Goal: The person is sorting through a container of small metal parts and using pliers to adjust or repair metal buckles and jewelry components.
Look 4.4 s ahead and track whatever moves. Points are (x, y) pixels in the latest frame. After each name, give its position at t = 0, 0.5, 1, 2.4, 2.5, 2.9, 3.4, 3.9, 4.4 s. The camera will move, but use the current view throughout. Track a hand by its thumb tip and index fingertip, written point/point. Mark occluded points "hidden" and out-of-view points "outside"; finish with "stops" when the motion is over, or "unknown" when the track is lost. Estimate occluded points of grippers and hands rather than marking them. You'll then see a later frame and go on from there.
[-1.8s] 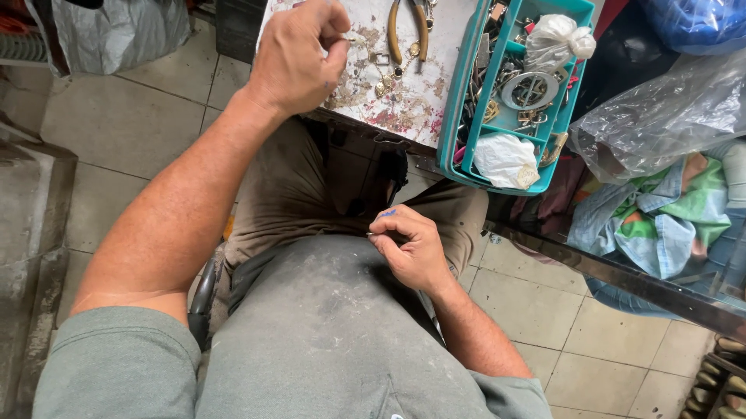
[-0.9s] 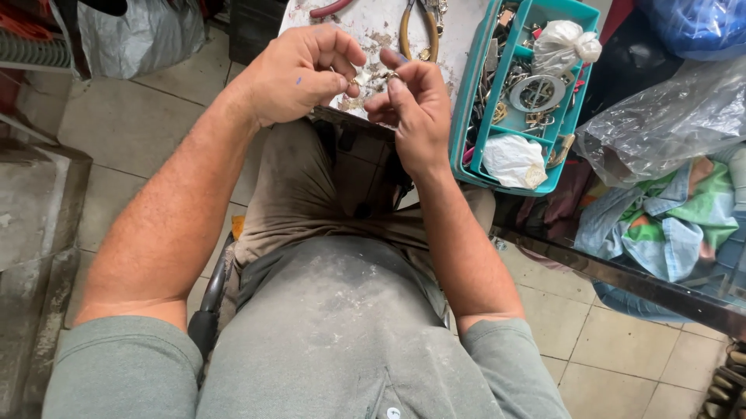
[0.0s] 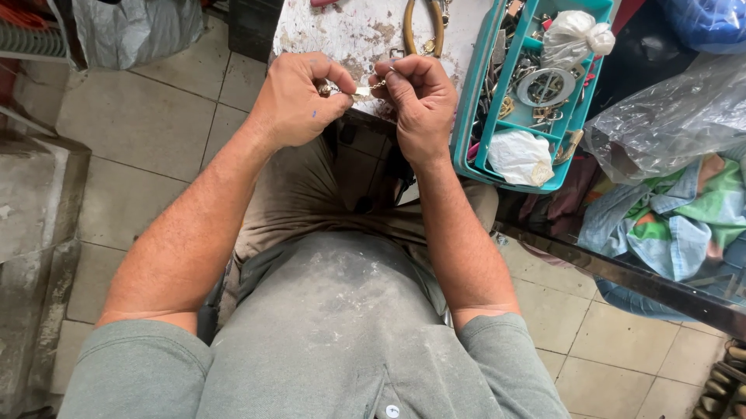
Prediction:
small metal clasp: (384, 79) (378, 84) (375, 85) (377, 82) (376, 80) (371, 75) (368, 77) (367, 84) (360, 93)
left hand: (344, 99)/(351, 96) (353, 93)/(353, 87) (354, 97)/(363, 86) (358, 88)/(368, 82) (355, 88)/(369, 80) (359, 81)/(362, 65) (360, 84)/(357, 68) (361, 93)/(351, 79) (357, 96)/(344, 80)
right hand: (391, 73)/(394, 72) (382, 82)/(387, 78) (378, 86)/(385, 83) (384, 84)/(382, 76) (382, 83)/(382, 73) (376, 76)/(381, 66) (372, 78)/(375, 71) (371, 86)/(374, 78) (365, 91)/(364, 88)

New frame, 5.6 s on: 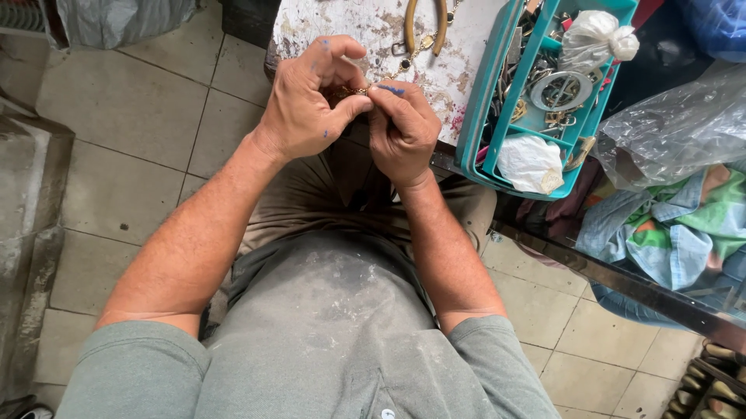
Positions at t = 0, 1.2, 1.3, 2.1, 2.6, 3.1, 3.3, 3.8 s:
gold chain with black stones: (360, 91) (366, 95) (366, 95) (375, 89) (374, 92) (378, 90) (379, 89) (371, 101)
left hand: (366, 99)/(361, 55) (365, 86)/(346, 65) (364, 81)/(352, 78) (370, 88)/(363, 77) (374, 93)/(381, 87) (378, 86)/(370, 95) (376, 87)/(370, 93) (372, 83)/(371, 93)
right hand: (370, 98)/(371, 91) (377, 85)/(391, 84) (378, 83)/(394, 85) (384, 83)/(406, 90) stops

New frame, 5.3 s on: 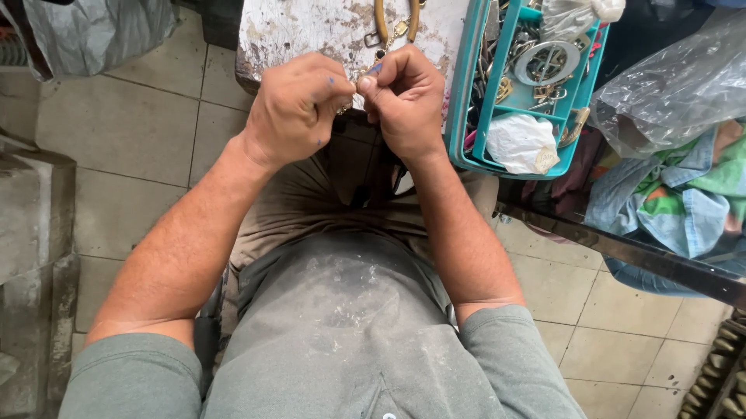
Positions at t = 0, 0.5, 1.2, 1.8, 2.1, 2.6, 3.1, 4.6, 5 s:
gold chain with black stones: (351, 99) (354, 97) (352, 89) (351, 92) (352, 92) (351, 93) (350, 95) (359, 78) (368, 73)
left hand: (351, 85)/(348, 93) (342, 80)/(349, 93) (350, 78)/(344, 70) (355, 81)/(349, 80) (354, 82)/(349, 83) (354, 84)/(352, 74) (354, 79)/(350, 84) (356, 89)/(352, 106) (359, 88)/(352, 109)
right hand: (360, 75)/(387, 84) (364, 77)/(388, 82) (366, 66)/(391, 71) (367, 68)/(392, 74) (366, 68)/(389, 76) (364, 68)/(390, 75) (363, 70)/(390, 74) (365, 86)/(377, 116) (374, 77)/(393, 102)

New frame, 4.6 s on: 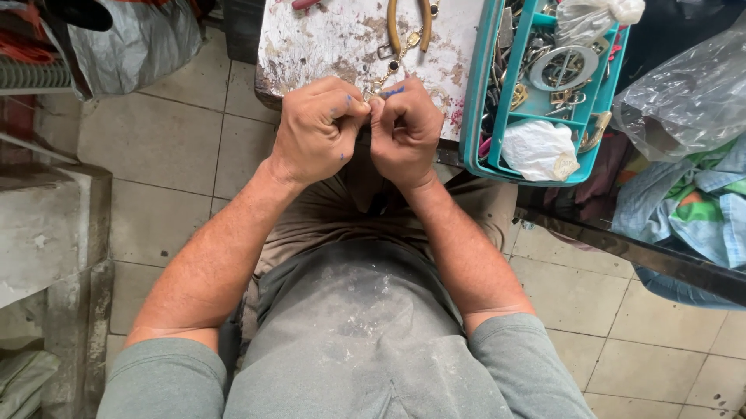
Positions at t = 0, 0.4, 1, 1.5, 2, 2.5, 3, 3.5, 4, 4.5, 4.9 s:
gold chain with black stones: (372, 91) (380, 86) (398, 78) (402, 77) (374, 79) (368, 73) stops
small metal clasp: hidden hidden hidden hidden hidden (520, 228) (537, 213) (453, 253) (401, 232) (360, 214) (368, 207)
knotted white plastic bag: (593, 16) (593, 16) (593, 16) (593, 16) (593, 16) (593, 16) (593, 16) (593, 16) (593, 16) outside outside
left hand: (368, 102)/(365, 119) (371, 101)/(365, 121) (394, 91)/(381, 121) (390, 86)/(397, 103) (351, 42)/(354, 47) (394, 62)/(391, 58) (541, 209)/(542, 210) (451, 252)/(457, 251) (400, 233)/(417, 231) (352, 216)/(367, 213) (357, 207)/(373, 204)
right hand: (377, 99)/(389, 128) (386, 90)/(405, 114) (405, 81)/(429, 85) (413, 76)/(427, 91) (401, 125)/(399, 130) (525, 227)/(536, 230) (528, 217)/(543, 226) (456, 252)/(457, 258) (593, 146)/(624, 128) (628, 4)/outside outside

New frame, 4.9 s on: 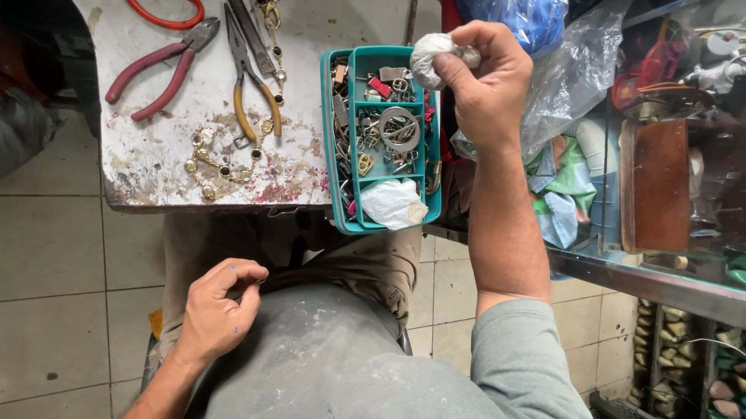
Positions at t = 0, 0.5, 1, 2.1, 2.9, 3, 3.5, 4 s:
small metal clasp: (261, 282) (270, 276) (279, 270) hidden hidden hidden hidden hidden
knotted white plastic bag: (438, 61) (446, 47) (399, 98) stops
round silver buckle: (399, 129) (399, 129) (399, 129) (399, 129) (418, 137) (407, 142) (389, 162) (389, 162)
left hand: (250, 285)/(265, 278) (251, 288)/(266, 280) (271, 272)/(276, 270) (310, 152)/(310, 146) (195, 278)/(189, 267) (200, 278)/(195, 266) (221, 287)/(203, 269) (224, 286)/(205, 264)
right hand: (437, 54)/(455, 40) (444, 37)/(466, 20) (394, 127)/(419, 108) (377, 158)/(403, 139) (399, 144)/(422, 127) (392, 153)/(415, 137) (402, 222)/(420, 189) (413, 192)/(431, 180)

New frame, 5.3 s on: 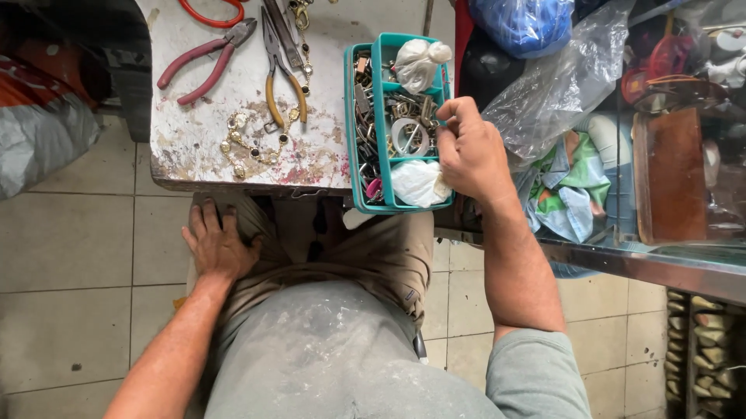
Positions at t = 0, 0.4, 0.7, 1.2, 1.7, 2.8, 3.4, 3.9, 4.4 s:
teal divided tray: (414, 120) (416, 49) (388, 48) (342, 45) (337, 52) (337, 52) hidden hidden hidden
right hand: (442, 132)/(441, 117) (482, 64)/(480, 47) (490, 63)/(492, 53) (468, 49)/(478, 51) unknown

